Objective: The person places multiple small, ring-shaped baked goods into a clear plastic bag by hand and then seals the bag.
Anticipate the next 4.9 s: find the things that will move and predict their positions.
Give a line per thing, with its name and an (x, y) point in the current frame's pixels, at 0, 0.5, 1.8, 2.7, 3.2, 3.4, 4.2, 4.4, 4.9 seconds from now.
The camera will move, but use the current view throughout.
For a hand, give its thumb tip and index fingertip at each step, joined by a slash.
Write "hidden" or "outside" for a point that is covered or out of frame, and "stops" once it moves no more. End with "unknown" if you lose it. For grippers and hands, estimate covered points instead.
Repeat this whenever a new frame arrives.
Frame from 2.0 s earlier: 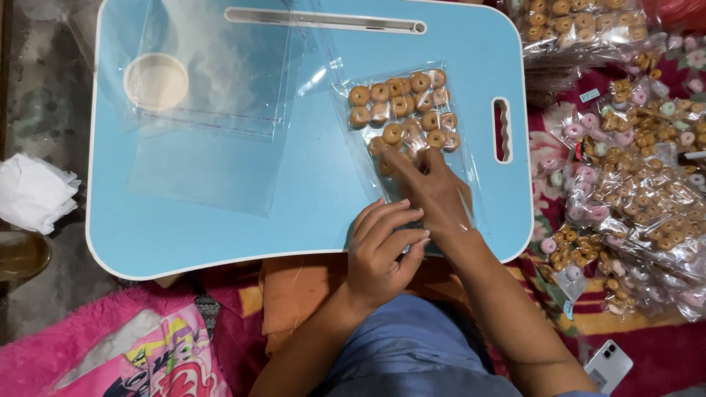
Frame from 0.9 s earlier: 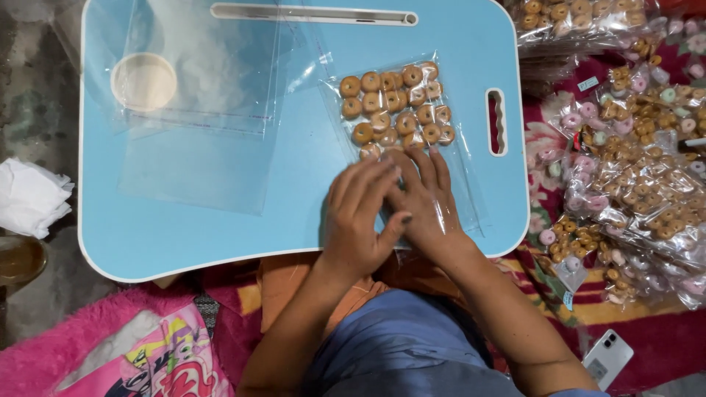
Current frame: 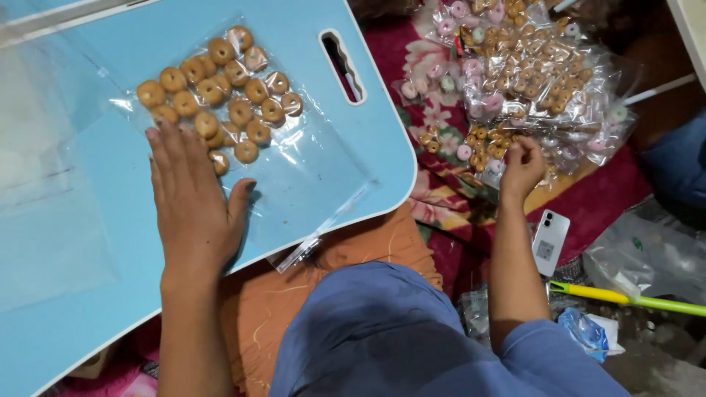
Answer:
small packet of ring biscuits: (429, 139) (433, 138) (360, 197) (330, 225) (368, 199) (355, 237) (301, 150) (304, 145) (308, 138)
left hand: (248, 178)/(188, 129) (258, 191)/(195, 144) (310, 247)/(293, 220) (311, 237)/(307, 217) (280, 217)/(279, 218) (277, 215)/(278, 216) (289, 215)/(279, 203) (293, 211)/(265, 181) (296, 214)/(264, 181)
right hand: (517, 144)/(517, 136) (427, 139)/(435, 131) (368, 217)/(358, 161) (350, 218)/(345, 202) (392, 196)/(389, 187) (376, 230)/(370, 224) (318, 212)/(298, 177) (315, 217)/(296, 184) (329, 219)/(328, 169)

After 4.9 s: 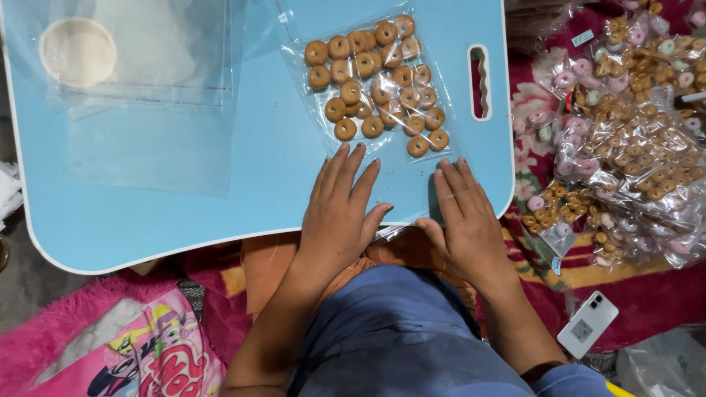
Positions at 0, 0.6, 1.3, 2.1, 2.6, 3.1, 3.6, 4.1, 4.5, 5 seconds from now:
small packet of ring biscuits: hidden hidden (544, 218) (571, 173) (417, 236) (428, 250) (423, 202) (403, 148) (409, 146) (409, 146)
left hand: (391, 201)/(377, 162) (388, 202)/(375, 161) (379, 211)/(370, 169) (388, 223)/(391, 201) (394, 209)/(395, 199) (386, 206)/(380, 200) (392, 192)/(389, 191) (404, 195)/(401, 192) (378, 206)/(374, 176) (397, 209)/(392, 180)
right hand: (414, 217)/(432, 173) (389, 251)/(403, 169) (552, 225)/(557, 205) (592, 175)/(616, 167) (451, 232)/(434, 229) (459, 238)/(439, 243) (457, 223)/(437, 203) (413, 198)/(413, 152) (453, 213)/(447, 204) (564, 221)/(565, 209)

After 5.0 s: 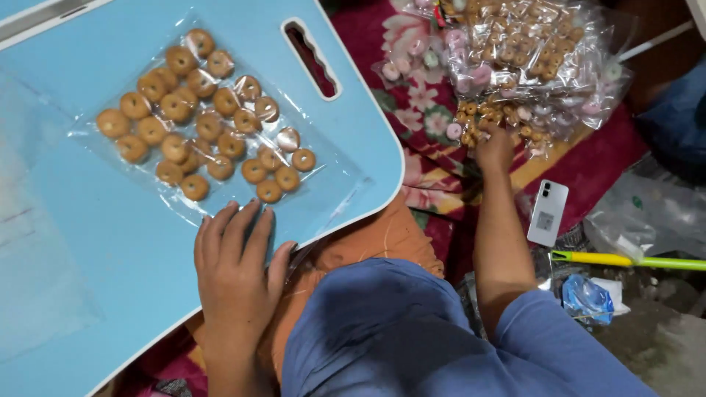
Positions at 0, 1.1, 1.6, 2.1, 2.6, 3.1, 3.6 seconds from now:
large clear plastic bag of ring biscuits: (221, 149) (221, 149) (216, 159) (220, 162) (241, 145) stops
small packet of ring biscuits: (489, 130) (506, 102) (336, 239) (274, 188) (268, 181) stops
left hand: (289, 240)/(269, 215) (304, 253)/(273, 240) (280, 244)/(277, 247) (288, 242)/(284, 246) (308, 227)/(278, 208) (309, 228)/(288, 211) (315, 233)/(286, 213)
right hand: (485, 137)/(481, 124) (502, 103)/(534, 92) (355, 249)/(338, 195) (279, 214)/(262, 202) (375, 210)/(370, 206) (453, 127)/(452, 113) (464, 124)/(476, 111)

